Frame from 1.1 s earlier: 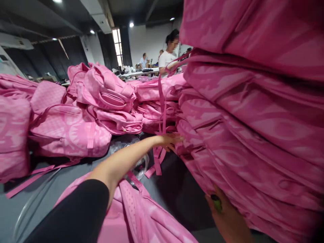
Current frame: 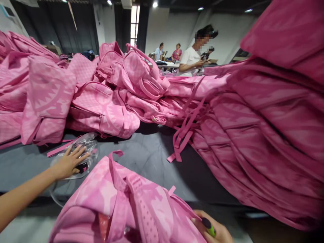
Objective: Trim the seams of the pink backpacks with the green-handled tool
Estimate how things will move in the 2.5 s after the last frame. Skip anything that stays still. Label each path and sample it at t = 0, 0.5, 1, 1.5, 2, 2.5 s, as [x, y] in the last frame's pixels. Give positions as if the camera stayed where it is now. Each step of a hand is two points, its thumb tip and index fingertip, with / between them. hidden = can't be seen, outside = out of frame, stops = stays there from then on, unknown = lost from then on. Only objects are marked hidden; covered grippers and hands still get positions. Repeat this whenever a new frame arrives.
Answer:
green-handled tool: hidden hidden [178, 189] [171, 165] [168, 164] [163, 157]
pink shark-print backpack: hidden [223, 186] [179, 166] [178, 161] stops
pink shark-print backpack: [144, 108] [144, 108] [144, 108] [144, 108] [145, 104] [152, 92]
clear plastic bag: [80, 157] [92, 166] stops
left hand: [79, 168]/[88, 154] [104, 171]/[112, 154] [118, 152]/[118, 145] [126, 127]/[128, 114] [147, 110]/[153, 105] [148, 84]/[146, 83]

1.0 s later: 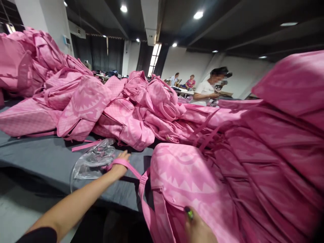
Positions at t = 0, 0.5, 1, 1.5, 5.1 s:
green-handled tool: [189, 213] [182, 187] [183, 182] [175, 176] outside
pink shark-print backpack: [188, 192] [187, 185] [192, 190] stops
pink shark-print backpack: [159, 126] [159, 126] [161, 123] [169, 113] [89, 199]
left hand: [132, 161]/[133, 155] [142, 139]/[145, 128] [164, 129]/[170, 125] [168, 107]/[166, 106] [126, 196]/[129, 182]
right hand: [188, 213]/[185, 208] [182, 185]/[180, 184] [169, 168]/[164, 167] [168, 164]/[169, 171] [140, 227]/[137, 218]

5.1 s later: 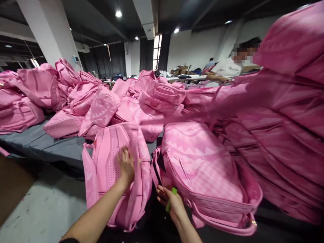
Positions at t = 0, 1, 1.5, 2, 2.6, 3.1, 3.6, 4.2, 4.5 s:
green-handled tool: [171, 200] [146, 181] [149, 187] [148, 188] [163, 186] [163, 175] [158, 169] stops
pink shark-print backpack: [117, 174] [121, 167] [121, 165] [122, 167] [127, 164] [125, 163] [126, 161] [125, 163] [128, 174]
left hand: [144, 167]/[145, 157] [144, 158]/[140, 155] [137, 155]/[132, 150] [133, 155]/[130, 149] [150, 165]/[146, 161] [142, 161]/[142, 162] stops
right hand: [157, 183]/[155, 181] [142, 175]/[141, 167] [149, 183]/[148, 171] [148, 183]/[146, 172] [154, 176]/[157, 167] [153, 168]/[155, 165] [148, 163]/[149, 164] stops

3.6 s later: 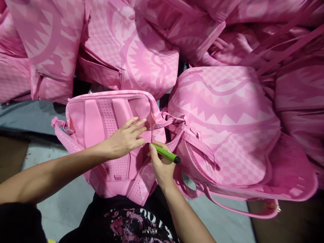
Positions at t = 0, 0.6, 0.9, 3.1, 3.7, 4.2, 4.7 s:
green-handled tool: [165, 153] [162, 150] [163, 150] [151, 162] [124, 191] [135, 174] [143, 155]
pink shark-print backpack: [115, 143] [115, 145] [122, 157] [110, 168] [118, 178] [127, 186] [125, 176]
left hand: [140, 141]/[141, 141] [141, 140]/[141, 139] [143, 139]/[141, 137] [120, 154]/[119, 142] [117, 137]/[129, 110] [118, 141]/[133, 115] [121, 134]/[131, 113]
right hand: [150, 145]/[151, 143] [148, 144]/[149, 141] [148, 143]/[149, 140] [137, 151]/[142, 140] [118, 167]/[107, 163] [124, 160]/[123, 154] [129, 147]/[131, 146]

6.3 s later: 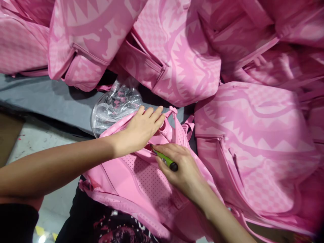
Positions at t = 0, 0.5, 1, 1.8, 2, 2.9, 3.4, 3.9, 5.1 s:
green-handled tool: [165, 159] [163, 157] [162, 157] [165, 160] [160, 159] [146, 149] [148, 148] [151, 150] hidden
pink shark-print backpack: [151, 178] [152, 179] [151, 179] [154, 181] [157, 183] [158, 180] [156, 180] [157, 179] [129, 161]
left hand: [149, 130]/[164, 114] [149, 129]/[164, 115] [149, 130]/[165, 114] [140, 134]/[160, 113] [131, 139]/[152, 105] [128, 129]/[153, 107] [127, 126]/[153, 108] [131, 126]/[153, 108] [118, 139]/[132, 117]
right hand: [156, 156]/[151, 149] [155, 154]/[153, 147] [155, 153]/[152, 149] [157, 154]/[153, 149] [151, 152]/[147, 146] [141, 147]/[138, 139] [141, 146]/[138, 140] [140, 145]/[137, 139] [132, 105]/[133, 101]

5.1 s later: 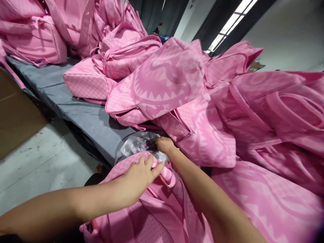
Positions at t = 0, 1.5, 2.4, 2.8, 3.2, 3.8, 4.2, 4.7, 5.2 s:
green-handled tool: hidden hidden hidden [193, 171] [199, 182] [219, 214] [175, 208] [170, 206] [154, 194]
pink shark-print backpack: [149, 209] [152, 188] [153, 203] [155, 215] [164, 238] outside outside outside outside
clear plastic bag: [141, 146] [192, 167] [184, 161] [191, 166] [187, 163] [198, 177] stops
small black thread snips: hidden hidden hidden hidden [187, 165] [196, 185] [161, 196] [156, 195] hidden
left hand: [141, 179]/[160, 163] [136, 184]/[159, 160] [158, 188]/[177, 168] [149, 186]/[174, 166] [144, 174]/[171, 164] [145, 173]/[173, 163] [160, 193]/[161, 195] [146, 201]/[151, 197] [135, 186]/[138, 165]
right hand: [153, 146]/[155, 143] [173, 157]/[169, 156] [188, 168]/[185, 164] [186, 169]/[187, 168] [185, 171]/[190, 173] [200, 201]/[213, 220] [176, 210]/[165, 203] [165, 204]/[158, 197] [153, 194]/[151, 192]

